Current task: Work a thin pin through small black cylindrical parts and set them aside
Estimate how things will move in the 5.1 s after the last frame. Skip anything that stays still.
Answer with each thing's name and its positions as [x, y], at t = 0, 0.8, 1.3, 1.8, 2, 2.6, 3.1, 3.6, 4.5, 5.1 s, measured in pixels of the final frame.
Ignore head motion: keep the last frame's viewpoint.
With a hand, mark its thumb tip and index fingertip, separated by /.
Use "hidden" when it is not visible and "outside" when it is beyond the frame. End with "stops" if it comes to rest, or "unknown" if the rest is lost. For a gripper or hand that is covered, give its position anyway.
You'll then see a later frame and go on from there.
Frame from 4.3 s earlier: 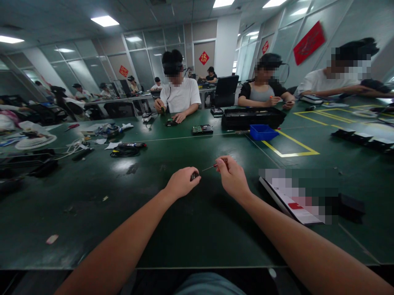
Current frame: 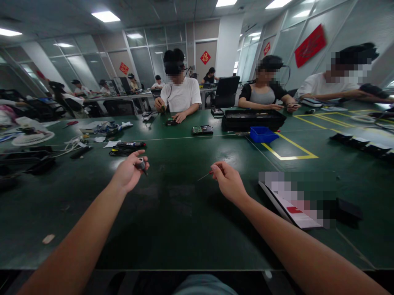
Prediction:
small black cylindrical part with silver rim: [141, 165] [187, 172] [188, 174] stops
left hand: [142, 163]/[144, 152] [190, 179]/[190, 164] [191, 179]/[193, 168] [193, 180]/[196, 170] stops

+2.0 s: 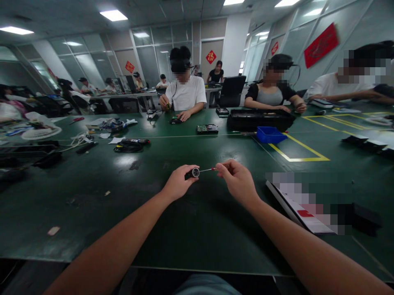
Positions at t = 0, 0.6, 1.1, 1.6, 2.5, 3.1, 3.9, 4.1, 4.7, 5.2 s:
thin metal pin tool with red grip: [210, 170] [209, 170] [209, 172] [210, 170] [211, 169] [210, 171] [209, 173] [209, 173] [241, 164] [267, 156]
right hand: [217, 164]/[218, 171] [214, 170]/[214, 169] [217, 166]/[210, 168] [217, 167]/[215, 166] [221, 162]/[218, 165] [215, 164]/[217, 173] [217, 168]/[212, 172] [217, 168]/[212, 170] [243, 156]/[238, 151] [238, 168]/[253, 157]

